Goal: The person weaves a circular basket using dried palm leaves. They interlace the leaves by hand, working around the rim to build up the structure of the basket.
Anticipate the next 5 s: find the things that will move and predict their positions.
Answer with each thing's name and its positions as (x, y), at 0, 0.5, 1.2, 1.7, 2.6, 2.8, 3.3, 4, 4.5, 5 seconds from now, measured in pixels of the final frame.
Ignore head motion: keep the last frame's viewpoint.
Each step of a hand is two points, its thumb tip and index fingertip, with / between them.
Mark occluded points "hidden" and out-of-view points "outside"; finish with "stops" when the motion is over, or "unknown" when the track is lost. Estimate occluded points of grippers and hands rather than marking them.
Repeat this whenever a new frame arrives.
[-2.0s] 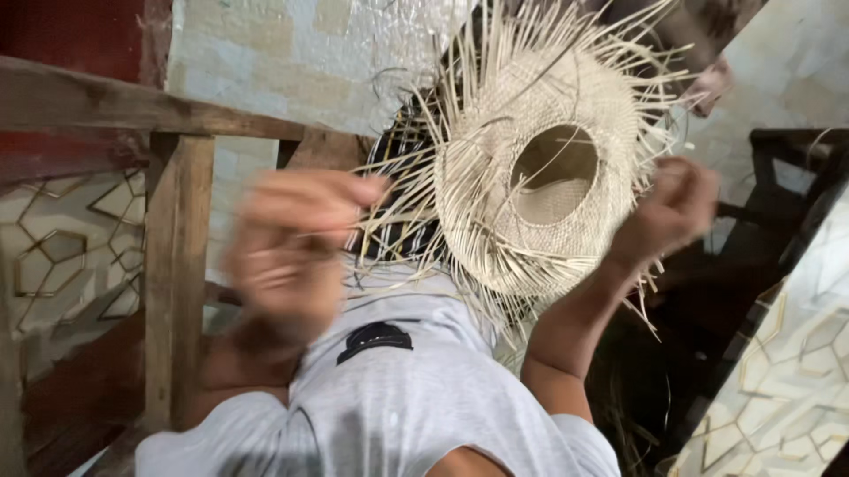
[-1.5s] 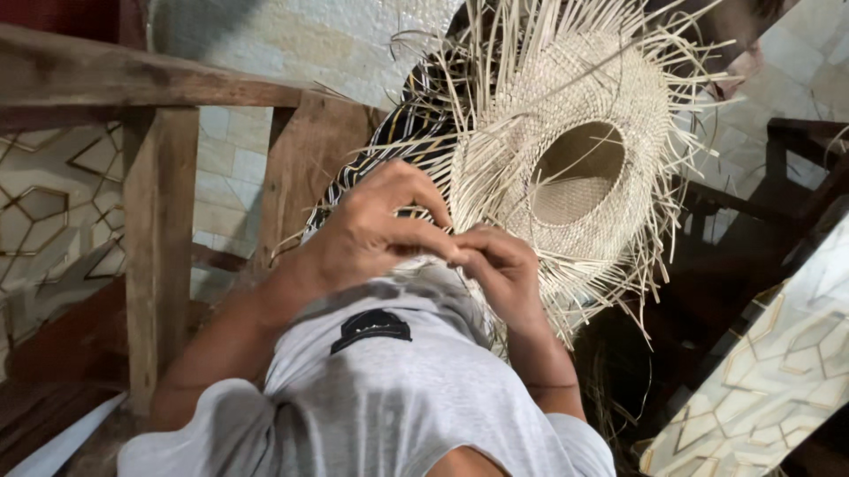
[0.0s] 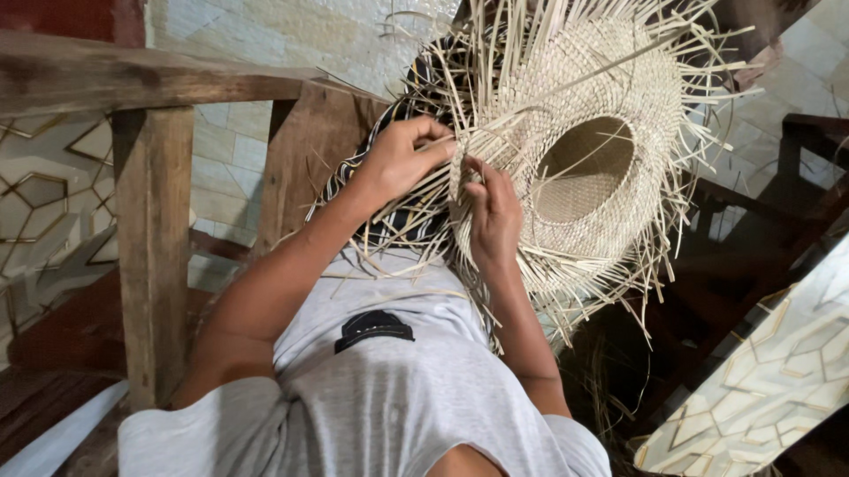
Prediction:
left hand: (455, 143)/(454, 135) (454, 150)/(455, 141) (449, 162)/(442, 151) (459, 158)/(459, 154) (456, 161)/(459, 153) (455, 156)/(456, 149) (447, 150)/(446, 145) (452, 157)/(452, 143) (449, 152)/(447, 137) (454, 152)/(452, 145)
right hand: (466, 187)/(466, 164) (479, 177)/(466, 169) (482, 168)/(481, 169) (474, 167)/(478, 171) (467, 165)/(474, 175) (461, 164)/(471, 174) (468, 163)/(472, 171) (457, 154)/(462, 164) stops

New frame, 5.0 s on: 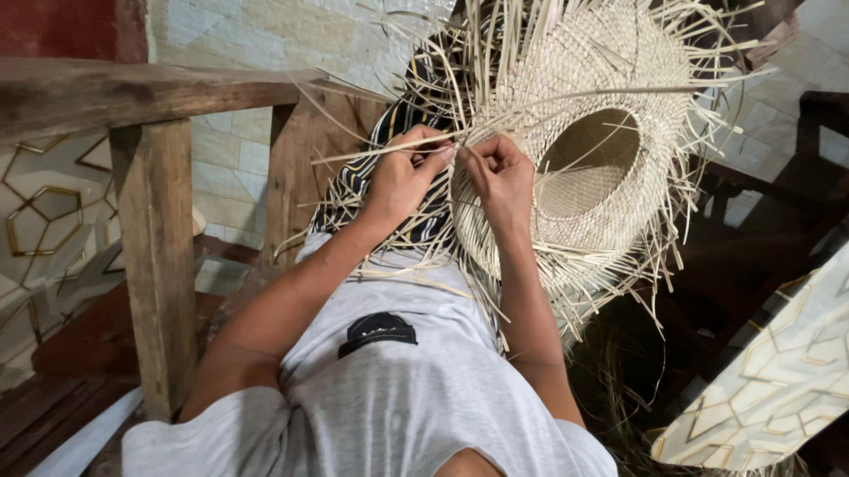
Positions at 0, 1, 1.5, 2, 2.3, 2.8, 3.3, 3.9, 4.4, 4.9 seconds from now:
right hand: (456, 149)/(464, 155) (461, 160)/(468, 160) (460, 150)/(463, 156) (457, 148)/(459, 156) (459, 159)/(459, 166) (517, 94)/(519, 55) (470, 141)/(466, 133) (455, 113)/(460, 104) (474, 101)/(473, 99) (460, 140)/(465, 133)

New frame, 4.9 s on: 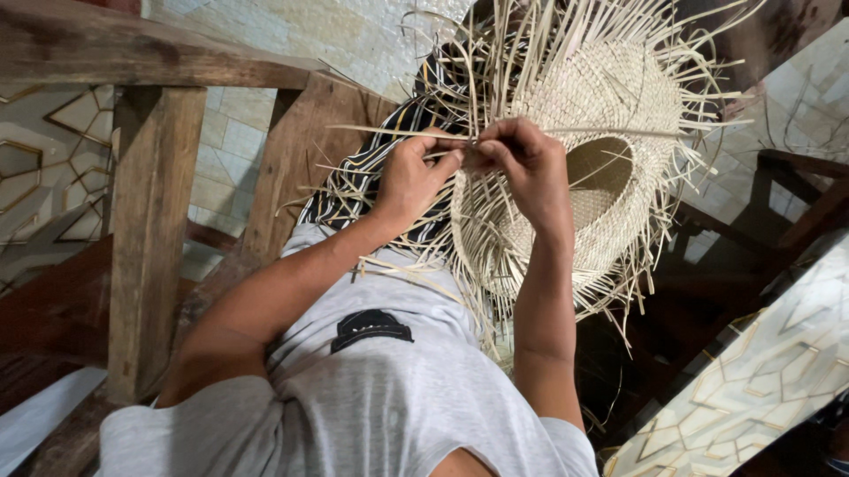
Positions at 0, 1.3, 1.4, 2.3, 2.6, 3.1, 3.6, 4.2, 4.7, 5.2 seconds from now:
left hand: (460, 156)/(467, 147) (454, 175)/(459, 173) (461, 139)/(458, 134) (462, 147)/(471, 137) (467, 144)/(474, 133) (464, 144)/(466, 138) (466, 144)/(469, 134) (472, 139)/(475, 133) (471, 148)/(478, 136) (472, 134)/(474, 133)
right hand: (474, 147)/(480, 141) (470, 155)/(473, 153) (469, 157)/(471, 152) (474, 143)/(478, 140) (476, 141)/(481, 138) (530, 131)/(542, 128) (471, 151)/(469, 133) (482, 171)/(472, 156) (497, 125)/(495, 111) (486, 169)/(476, 163)

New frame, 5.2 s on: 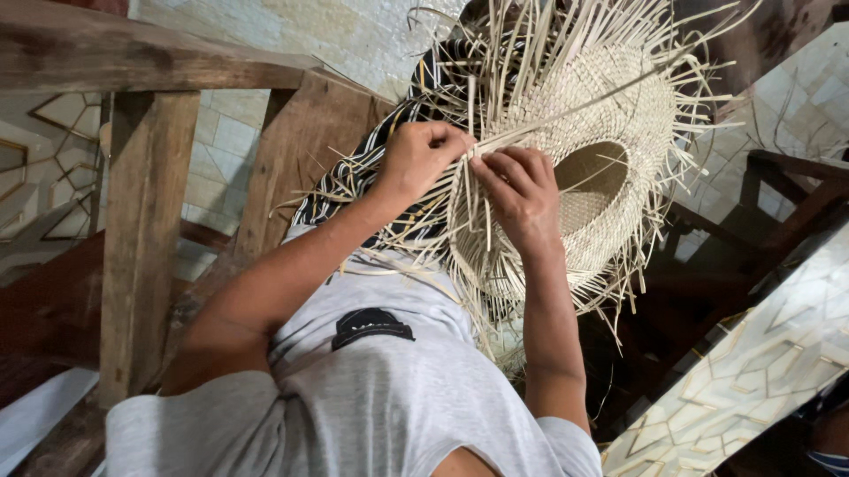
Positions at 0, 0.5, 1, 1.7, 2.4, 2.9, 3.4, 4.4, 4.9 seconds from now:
left hand: (469, 137)/(471, 136) (468, 146)/(471, 139) (473, 147)/(472, 147) (481, 146)/(477, 139) (474, 143)/(474, 137) (483, 151)/(487, 142) (466, 158)/(467, 151) (478, 147)/(468, 144) (476, 146)/(466, 144)
right hand: (483, 173)/(473, 167) (492, 124)/(486, 123) (480, 170)/(483, 164) (469, 170)/(486, 157) (483, 160)/(478, 131) (474, 162)/(475, 141) (401, 193)/(394, 185) (488, 151)/(494, 154) (522, 150)/(516, 151)

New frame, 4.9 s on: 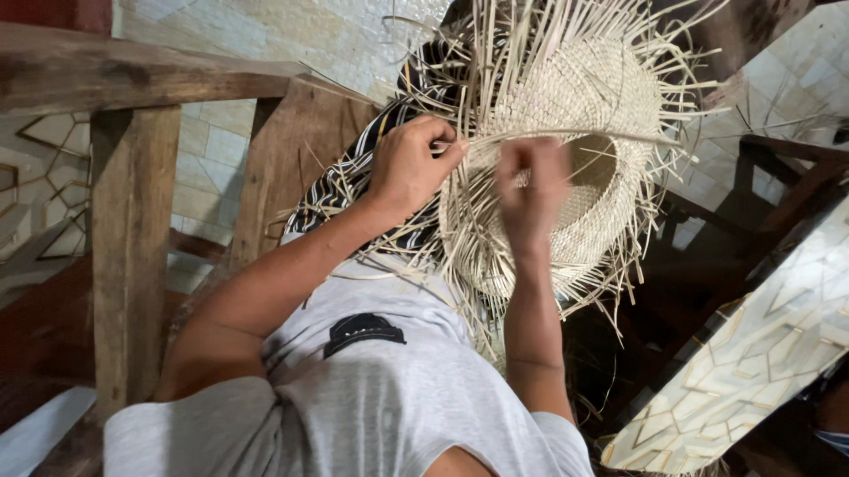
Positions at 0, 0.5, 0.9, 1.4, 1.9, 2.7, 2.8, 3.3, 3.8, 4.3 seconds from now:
right hand: (510, 148)/(504, 150) (505, 150)/(506, 143) (477, 149)/(482, 153) (483, 154)/(483, 152) (525, 150)/(522, 151) (464, 146)/(474, 148) (471, 141)/(480, 145) (477, 163)/(466, 140) (490, 145)/(493, 136) (470, 153)/(482, 126)

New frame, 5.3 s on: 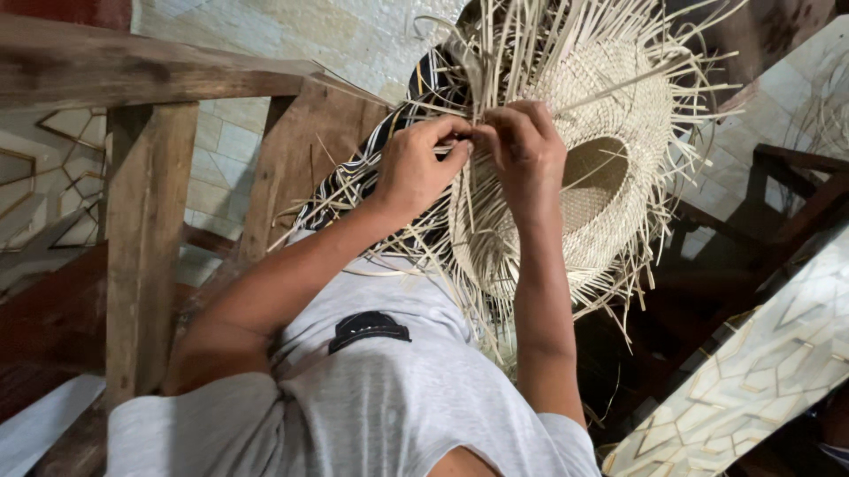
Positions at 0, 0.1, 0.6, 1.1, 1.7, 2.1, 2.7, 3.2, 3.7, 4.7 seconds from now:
left hand: (467, 144)/(475, 131) (469, 139)/(478, 131) (475, 138)/(477, 136) (482, 150)/(476, 152) (482, 143)/(476, 131) (470, 156)/(455, 162) (467, 155)/(477, 156) (468, 147)/(469, 142) (465, 142)/(473, 136) (483, 132)/(480, 135)
right hand: (478, 123)/(490, 116) (483, 133)/(484, 133) (481, 133)/(482, 127) (495, 165)/(480, 162) (494, 149)/(494, 146) (398, 196)/(390, 187) (453, 172)/(473, 177) (488, 138)/(494, 142) (482, 150)/(484, 128) (490, 158)/(479, 160)

